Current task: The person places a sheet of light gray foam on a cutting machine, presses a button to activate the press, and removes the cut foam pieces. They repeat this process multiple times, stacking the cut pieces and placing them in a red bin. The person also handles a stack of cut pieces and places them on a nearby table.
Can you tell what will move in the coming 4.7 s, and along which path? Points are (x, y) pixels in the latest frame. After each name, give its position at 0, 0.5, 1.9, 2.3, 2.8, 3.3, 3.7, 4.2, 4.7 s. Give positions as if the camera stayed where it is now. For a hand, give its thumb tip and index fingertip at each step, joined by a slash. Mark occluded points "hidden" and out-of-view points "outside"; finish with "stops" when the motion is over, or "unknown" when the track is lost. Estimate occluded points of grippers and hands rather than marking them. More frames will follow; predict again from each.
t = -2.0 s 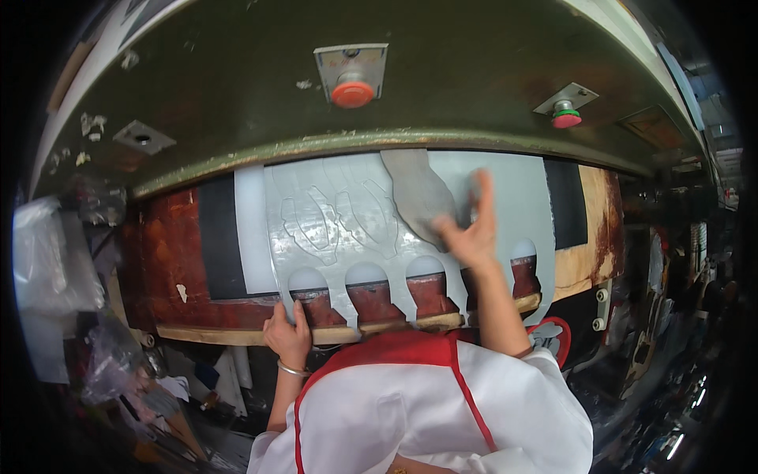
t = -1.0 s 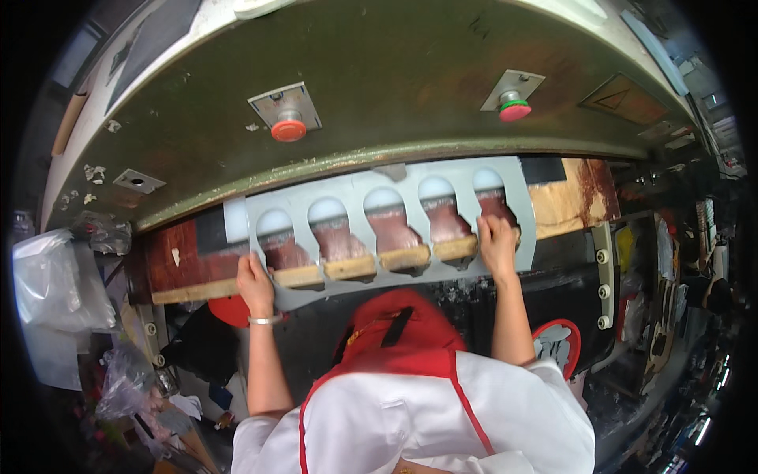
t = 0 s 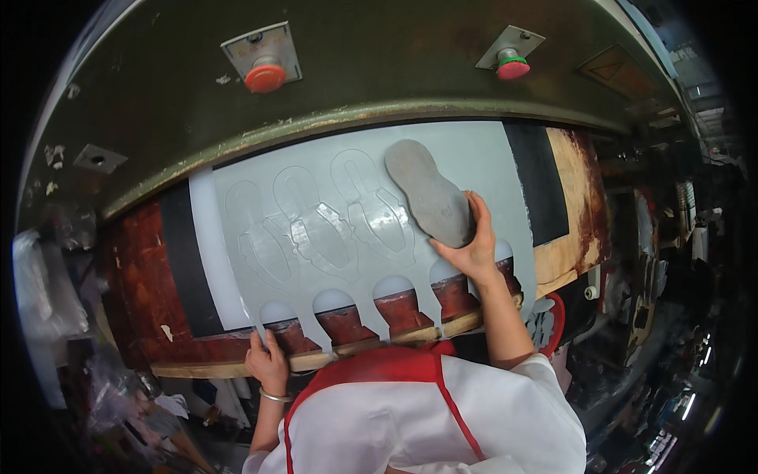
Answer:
gray sole-shaped cutting die: (430, 194) (424, 124) (419, 213) (510, 189) (462, 148) (465, 158) (467, 166) (469, 176) (488, 240)
light gray foam sheet: (373, 225) (346, 191) (360, 233) (360, 232) (356, 211) (339, 188) (347, 164) (348, 188) (350, 251)
red-brown wooden sliding table: (140, 284) (135, 235) (150, 293) (151, 285) (140, 250) (135, 187) (154, 221) (577, 189) (165, 304)
left hand: (268, 332)/(264, 335) (235, 251)/(235, 264) (237, 343)/(252, 352) (243, 353)/(257, 362) (220, 310)/(234, 320) (200, 232)/(210, 249) (196, 217)/(201, 228) (212, 254)/(217, 254) (254, 350)/(253, 345)
right hand: (435, 240)/(470, 194) (498, 65)/(555, 63) (417, 255)/(445, 218) (492, 230)/(528, 215) (461, 183)/(497, 155) (462, 63)/(527, 62) (468, 147)/(476, 153) (470, 225)/(495, 204) (485, 279)/(511, 235)

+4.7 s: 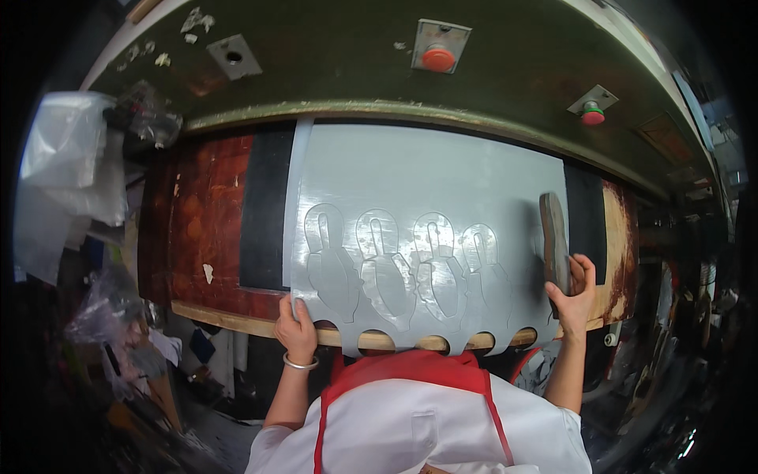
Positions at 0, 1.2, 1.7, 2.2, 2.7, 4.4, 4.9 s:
gray sole-shaped cutting die: (554, 246) (346, 125) (346, 125) (346, 125) (338, 174) (410, 129) (410, 129)
light gray foam sheet: (426, 231) (422, 194) (445, 176) (451, 194) (442, 229) (433, 189) (433, 226)
red-brown wooden sliding table: (210, 231) (211, 195) (205, 178) (600, 224) (199, 223) (206, 188) (207, 204)
left hand: (298, 299)/(296, 295) (302, 239)/(303, 246) (284, 194)/(280, 190) (272, 221)/(263, 209) (307, 295)/(298, 294) (305, 190)/(297, 196) (291, 266)/(288, 258)
right hand: (542, 283)/(569, 250) (585, 97)/(619, 119) (563, 183)/(573, 191) (556, 231)/(556, 233) (325, 228)/(343, 178) (559, 212)/(560, 218) (444, 179)/(464, 154)

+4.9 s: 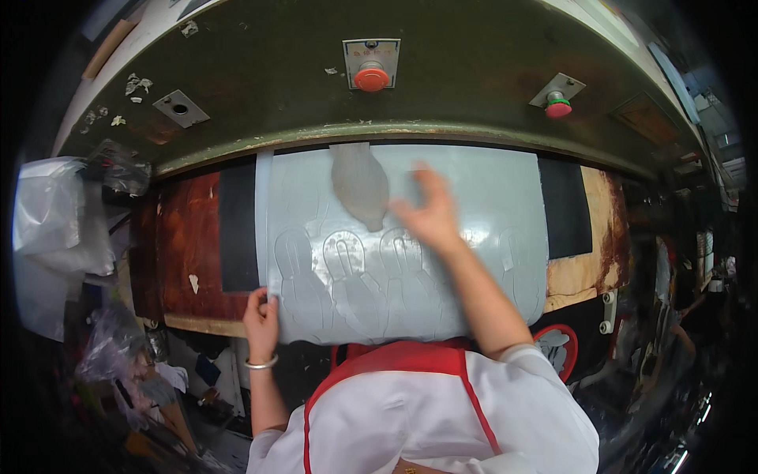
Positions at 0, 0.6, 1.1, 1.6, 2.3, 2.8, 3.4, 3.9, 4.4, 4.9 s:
gray sole-shaped cutting die: (359, 181) (412, 200) (417, 146) (417, 146) (405, 182) (465, 209) (457, 179) (457, 179) (457, 179) (511, 217)
light gray foam sheet: (405, 243) (403, 254) (393, 226) (402, 202) (402, 249) (400, 257) (389, 223) (403, 208) (396, 242) (398, 263)
red-brown wooden sliding table: (189, 249) (190, 259) (186, 227) (188, 199) (185, 249) (183, 257) (185, 220) (191, 208) (180, 248) (180, 263)
left hand: (274, 299)/(270, 292) (288, 331)/(275, 323) (273, 261)/(263, 258) (255, 224)/(255, 225) (272, 301)/(270, 306) (278, 326)/(270, 326) (257, 229)/(257, 238) (248, 218)/(252, 230) (256, 286)/(259, 297) (270, 335)/(269, 338)
right hand: (407, 200)/(426, 170) (417, 250)/(437, 205) (543, 99)/(588, 112) (540, 185)/(558, 184) (400, 226)/(423, 188) (462, 252)/(496, 214) (521, 110)/(577, 122) (535, 199)/(533, 204) (504, 225)/(531, 206) (508, 259)/(543, 227)

